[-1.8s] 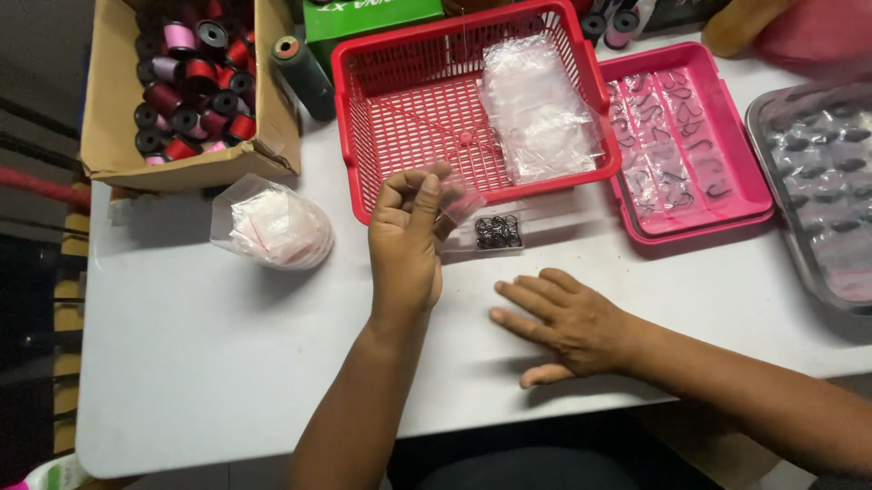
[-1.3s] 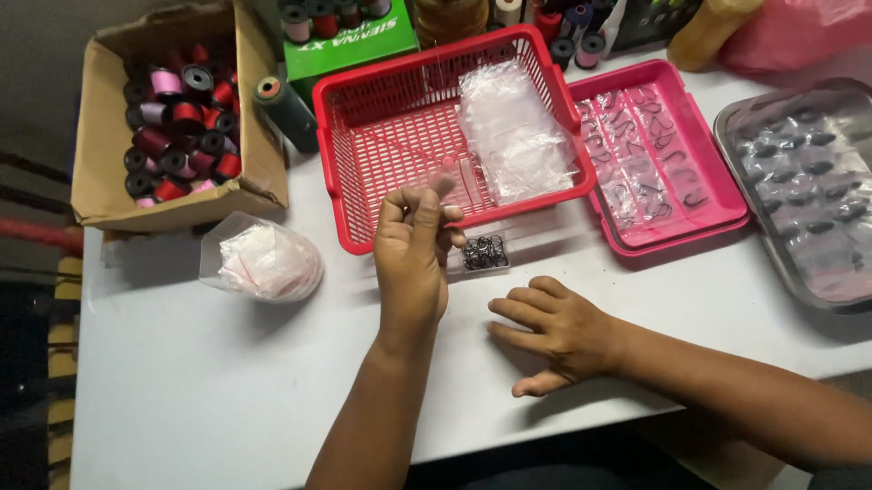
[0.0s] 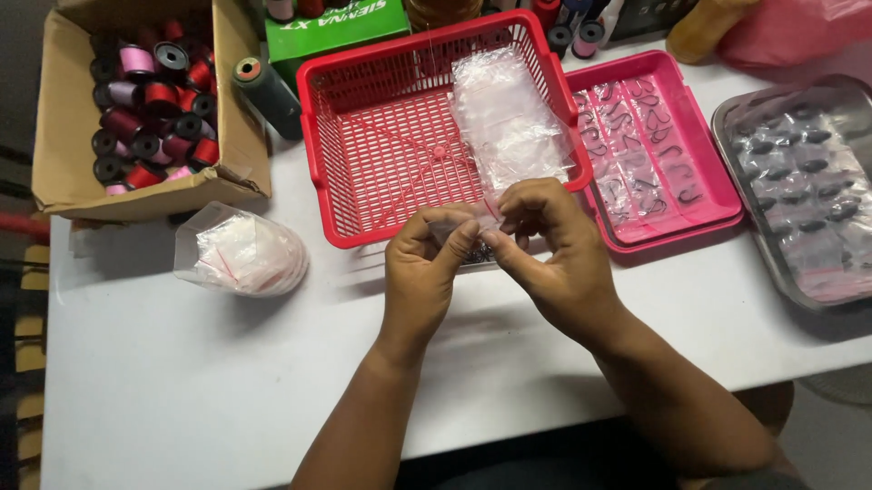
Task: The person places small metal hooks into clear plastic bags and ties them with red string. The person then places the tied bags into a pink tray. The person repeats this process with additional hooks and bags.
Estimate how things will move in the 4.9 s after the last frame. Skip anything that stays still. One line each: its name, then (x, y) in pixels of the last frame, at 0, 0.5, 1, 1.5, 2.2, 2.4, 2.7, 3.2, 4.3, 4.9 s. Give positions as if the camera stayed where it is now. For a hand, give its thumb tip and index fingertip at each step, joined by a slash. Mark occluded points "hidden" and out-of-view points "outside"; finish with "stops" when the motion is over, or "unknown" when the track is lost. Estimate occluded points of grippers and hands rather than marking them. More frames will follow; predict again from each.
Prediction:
small clear zip bag with red stripe: (471, 222) (480, 224) (476, 230) (480, 223) (485, 220) (489, 223) (482, 225) (487, 226) (511, 224) (533, 222)
left hand: (474, 222)/(470, 217) (486, 229)/(484, 224) (497, 230)/(490, 222) (484, 225)/(482, 221) (475, 216)/(483, 218) (496, 227)/(494, 220) (495, 229)/(493, 224) (501, 232)/(497, 224) (416, 211)/(448, 209) (422, 216)/(450, 214)
right hand: (486, 235)/(505, 212) (501, 231)/(512, 217) (501, 227)/(510, 223) (501, 221)/(509, 221) (509, 220)/(515, 215) (513, 217)/(518, 216) (503, 223)/(509, 217) (503, 227)/(505, 225) (499, 246)/(482, 224) (553, 213)/(507, 221)

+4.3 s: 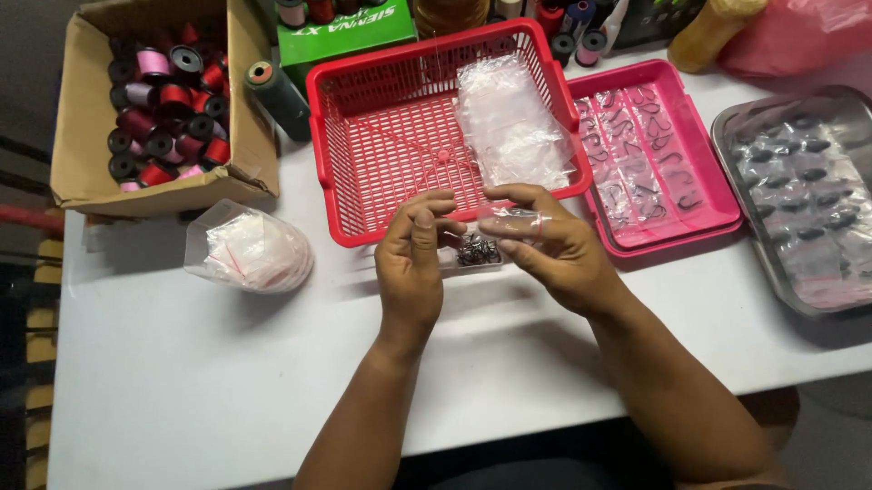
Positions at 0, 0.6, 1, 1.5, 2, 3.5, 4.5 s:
small clear zip bag with red stripe: (511, 225) (532, 223) (543, 201) (530, 213) (507, 232) (434, 223) (437, 225)
left hand: (419, 211)/(451, 209) (425, 215)/(452, 214) (429, 213)/(450, 216) (441, 221)/(453, 212) (529, 264)/(506, 215) (472, 226)/(437, 189) (473, 230)/(442, 195)
right hand: (499, 246)/(483, 224) (551, 214)/(508, 222) (529, 229)/(510, 199) (522, 227)/(501, 219) (518, 227)/(480, 238) (468, 254)/(474, 245) (477, 255)/(473, 245)

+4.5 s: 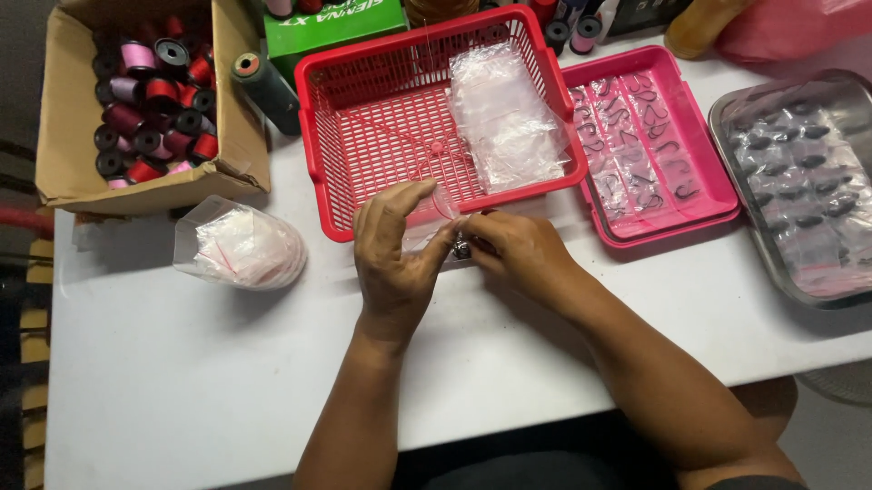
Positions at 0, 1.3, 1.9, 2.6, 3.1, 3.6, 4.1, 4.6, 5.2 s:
small clear zip bag with red stripe: (428, 219) (442, 220) (455, 225) (468, 226) (473, 229) (469, 230) (461, 224) (453, 205) (435, 217)
small dark metal fish hook: hidden (489, 207) (491, 205) (494, 215) (486, 229) (477, 231) (469, 224) (454, 211) (434, 222)
left hand: (465, 223)/(432, 187) (473, 223)/(445, 186) (483, 232)/(459, 191) (491, 238)/(473, 198) (493, 240)/(481, 201) (493, 236)/(477, 198) (496, 231)/(461, 177) (477, 216)/(462, 185) (465, 213)/(435, 176)
right hand: (471, 248)/(467, 239) (508, 213)/(499, 203) (513, 205)/(505, 200) (509, 212)/(508, 208) (501, 221)/(497, 224) (492, 228)/(485, 227) (489, 213)/(483, 217) (482, 203)/(477, 196) (454, 207)/(449, 210)

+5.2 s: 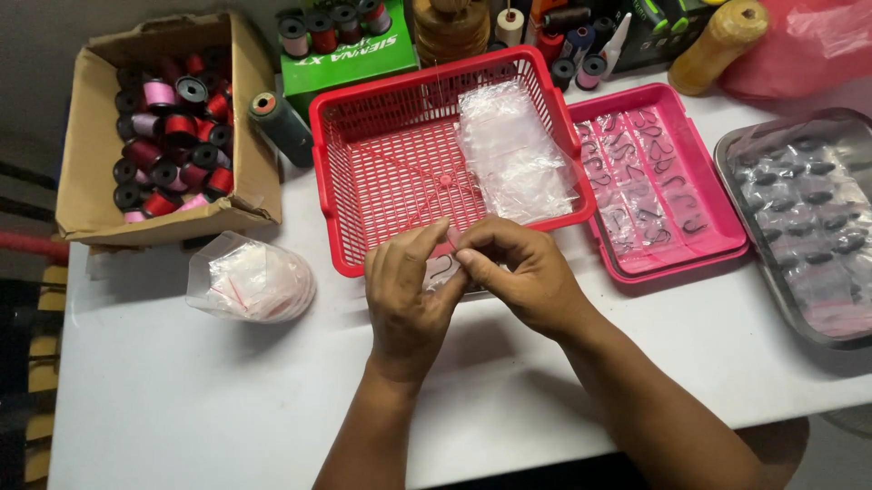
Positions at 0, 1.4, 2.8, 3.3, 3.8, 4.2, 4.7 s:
small clear zip bag with red stripe: (441, 261) (426, 258) (451, 262) (464, 264) stops
small dark metal fish hook: (440, 267) (414, 270) (437, 274) (450, 276) stops
small dark metal fish hook: hidden hidden (499, 230) (483, 247) (472, 262) (465, 266) (465, 267)
left hand: (472, 258)/(443, 223) (462, 258)/(429, 224) (481, 266)/(454, 228) (492, 266)/(466, 229) (486, 272)/(469, 237) (486, 268)/(465, 233) (490, 269)/(465, 228)
right hand: (460, 252)/(455, 254) (479, 281)/(486, 275) (520, 226)/(510, 229) (502, 242)/(495, 243) (490, 246)/(480, 259) (478, 259)/(469, 254) (479, 255)/(468, 262)

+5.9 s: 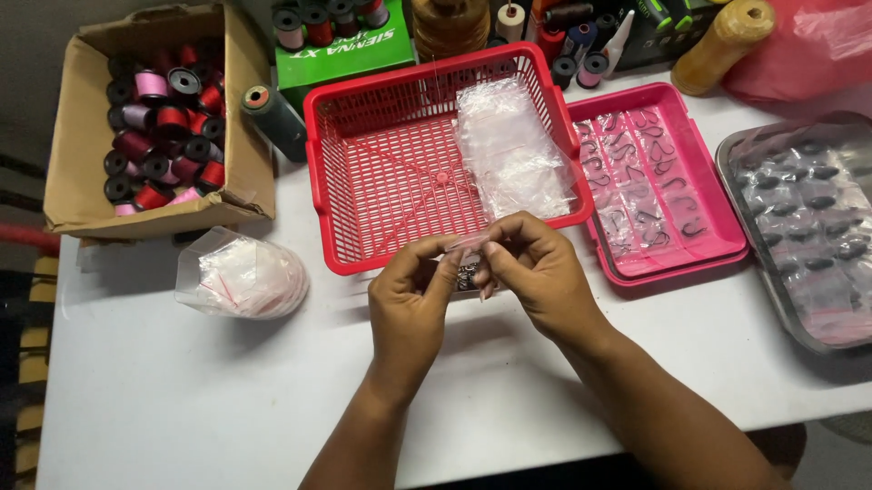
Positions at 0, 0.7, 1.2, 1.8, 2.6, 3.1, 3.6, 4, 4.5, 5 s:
left hand: (464, 253)/(461, 236) (479, 263)/(475, 246) (471, 256)/(472, 242) (477, 257)/(477, 247) (473, 258)/(475, 253) (472, 256)/(474, 249) stops

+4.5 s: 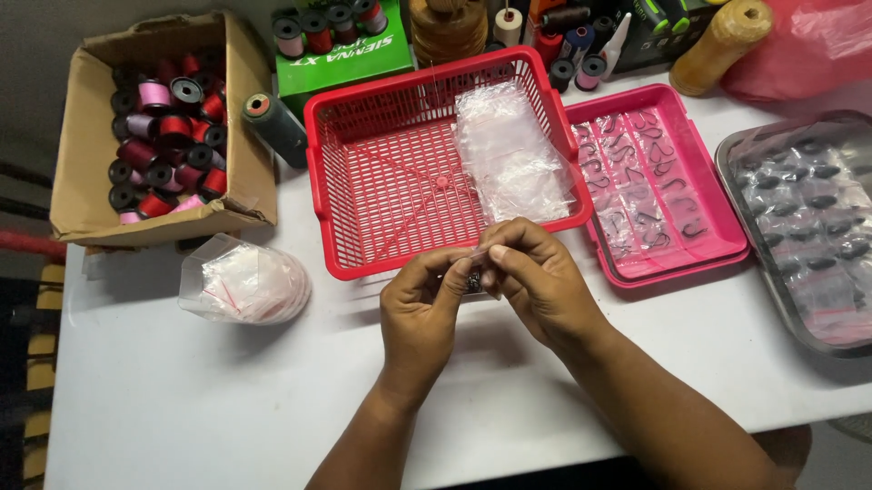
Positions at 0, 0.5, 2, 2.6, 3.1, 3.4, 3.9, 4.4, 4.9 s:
right hand: (493, 248)/(488, 248) (484, 256)/(485, 252) (484, 251)/(474, 238) (482, 254)/(482, 244) (480, 263)/(482, 254) (478, 263)/(479, 258) (482, 259)/(488, 252) stops

